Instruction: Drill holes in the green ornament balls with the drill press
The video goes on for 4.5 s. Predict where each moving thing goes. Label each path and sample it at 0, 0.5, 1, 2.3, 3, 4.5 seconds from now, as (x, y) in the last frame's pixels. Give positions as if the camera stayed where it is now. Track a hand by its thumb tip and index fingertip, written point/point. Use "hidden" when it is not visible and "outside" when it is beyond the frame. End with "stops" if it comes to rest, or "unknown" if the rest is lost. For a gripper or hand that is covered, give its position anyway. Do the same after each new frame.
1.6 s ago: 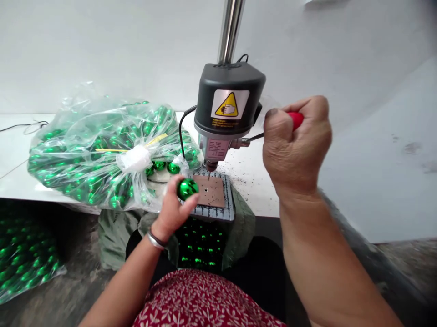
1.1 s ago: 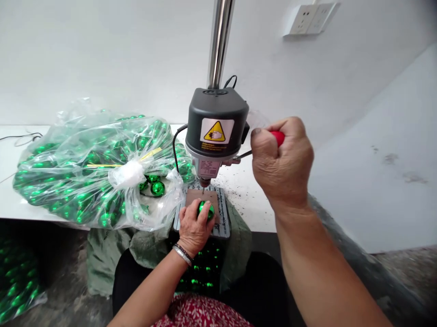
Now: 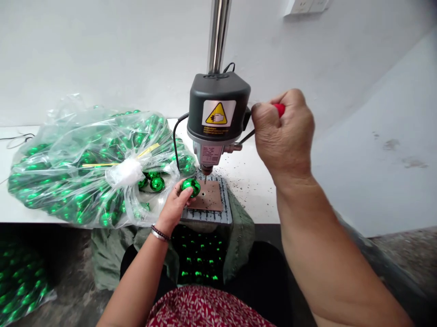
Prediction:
drill press lever with red knob: (278, 110) (275, 109) (276, 109) (268, 93) (268, 92) (272, 104)
green ornament ball: (190, 188) (189, 190) (195, 187) (201, 189) (198, 185) (203, 191)
left hand: (192, 187)/(190, 181) (198, 186)/(188, 182) (200, 187)/(193, 178) (206, 193)/(199, 182) (203, 185)/(199, 182) (207, 196)/(203, 183)
right hand: (256, 103)/(266, 114) (254, 102)/(268, 112) (252, 103)/(268, 113) (253, 88)/(265, 100) (255, 86)/(258, 96) (254, 98)/(270, 108)

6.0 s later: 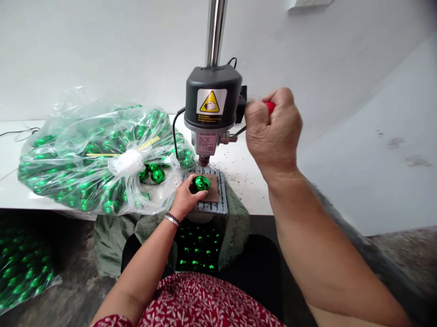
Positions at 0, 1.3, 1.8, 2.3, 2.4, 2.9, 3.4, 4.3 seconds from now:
drill press lever with red knob: (269, 108) (269, 110) (269, 96) (265, 85) (266, 85) (272, 107) (261, 153) (268, 130)
green ornament ball: (158, 175) (164, 169) (192, 179) (197, 180) (199, 181) (203, 182) stops
left hand: (206, 191)/(202, 180) (169, 171)/(158, 166) (195, 181)/(192, 175) (201, 185)/(197, 176) (203, 187)/(198, 174) (207, 189)/(203, 176) stops
right hand: (253, 103)/(259, 113) (249, 102)/(257, 108) (250, 91)/(261, 100) (248, 80)/(261, 91) (247, 81)/(262, 90) (251, 101)/(265, 108) (247, 143)/(251, 150) (250, 122)/(254, 131)

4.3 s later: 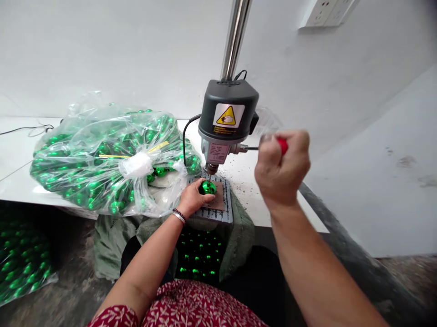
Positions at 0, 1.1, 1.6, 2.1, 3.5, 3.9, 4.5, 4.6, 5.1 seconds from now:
drill press lever with red knob: (281, 145) (285, 114) (287, 115) (284, 116) (277, 101) stops
green ornament ball: hidden hidden hidden (184, 185) (203, 187) (207, 190) (199, 187) (202, 187) (205, 187)
clear plastic bag of green balls: (115, 161) (120, 150) (116, 158) stops
left hand: (213, 197)/(208, 184) (156, 148)/(156, 144) (166, 185)/(164, 174) (182, 182)/(183, 174) (209, 188)/(206, 180) (211, 197)/(210, 183) (201, 183)/(200, 179) (205, 185)/(203, 181) (210, 192)/(208, 180)
right hand: (263, 136)/(266, 144) (264, 104)/(272, 118) (266, 105)/(271, 118) (262, 105)/(269, 118) (261, 93)/(275, 105) (266, 93)/(276, 106) stops

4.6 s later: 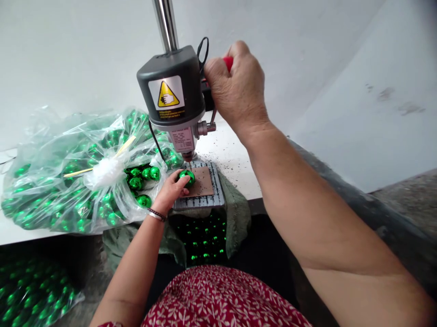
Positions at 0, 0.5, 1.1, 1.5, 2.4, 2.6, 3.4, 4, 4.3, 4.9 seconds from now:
drill press lever with red knob: (227, 64) (228, 64) (237, 97) (237, 135) (235, 93) (235, 83) stops
green ornament ball: (187, 178) (191, 177) (194, 178) (194, 179) (194, 179) (195, 195) hidden hidden hidden hidden
green ornament ball: (154, 174) (154, 174) (154, 174) (154, 174) (154, 174) (154, 174) (155, 176) (175, 188) (179, 180) (186, 179)
left hand: (189, 176)/(187, 171) (196, 181)/(192, 169) (200, 183)/(195, 169) (200, 183)/(195, 170) (200, 186)/(196, 175) (197, 206)/(192, 183) (160, 179)/(158, 168) (171, 198)/(180, 181) (179, 181)/(179, 168) (193, 181)/(190, 173)
right hand: (210, 60)/(225, 70) (211, 61)/(225, 70) (217, 94)/(229, 101) (221, 126)/(226, 134) (216, 95)/(225, 106) (216, 77)/(223, 88) (214, 79)/(224, 88) (210, 81)/(223, 89) stops

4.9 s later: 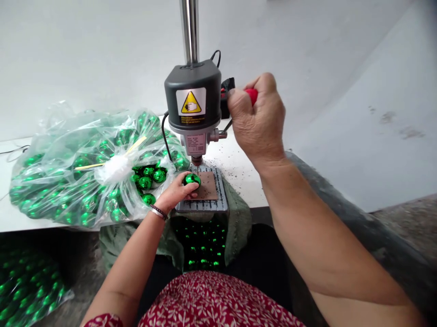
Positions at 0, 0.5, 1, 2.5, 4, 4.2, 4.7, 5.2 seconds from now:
drill press lever with red knob: (251, 96) (248, 97) (249, 95) (253, 119) (249, 93) stops
right hand: (226, 91)/(242, 98) (226, 90)/(241, 98) (226, 89)/(244, 97) (235, 115)/(239, 124) (230, 87)/(241, 98) (230, 87)/(243, 97) (229, 88)/(245, 96) (231, 88)/(247, 97)

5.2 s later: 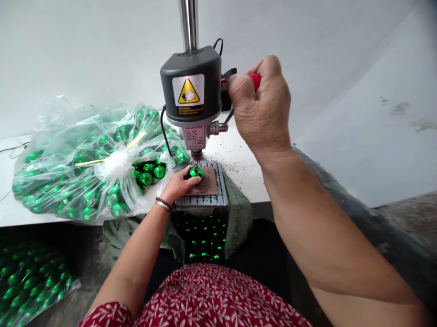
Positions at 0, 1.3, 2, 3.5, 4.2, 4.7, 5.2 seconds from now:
drill press lever with red knob: (253, 82) (255, 112) (248, 150) (259, 96) (253, 96) (253, 98) (255, 116)
green ornament ball: (159, 171) (159, 171) (159, 171) (158, 174) (193, 178) (199, 178) (199, 177)
left hand: (200, 178)/(197, 168) (203, 183)/(201, 170) (203, 184)/(203, 174) (159, 182)/(155, 169) (194, 186)/(194, 170) (203, 182)/(200, 169) (204, 182)/(201, 172)
right hand: (233, 76)/(249, 85) (232, 105)/(246, 112) (234, 141)/(239, 145) (233, 92)/(244, 98) (231, 89)/(239, 98) (233, 89)/(240, 100) (234, 108)/(243, 115)

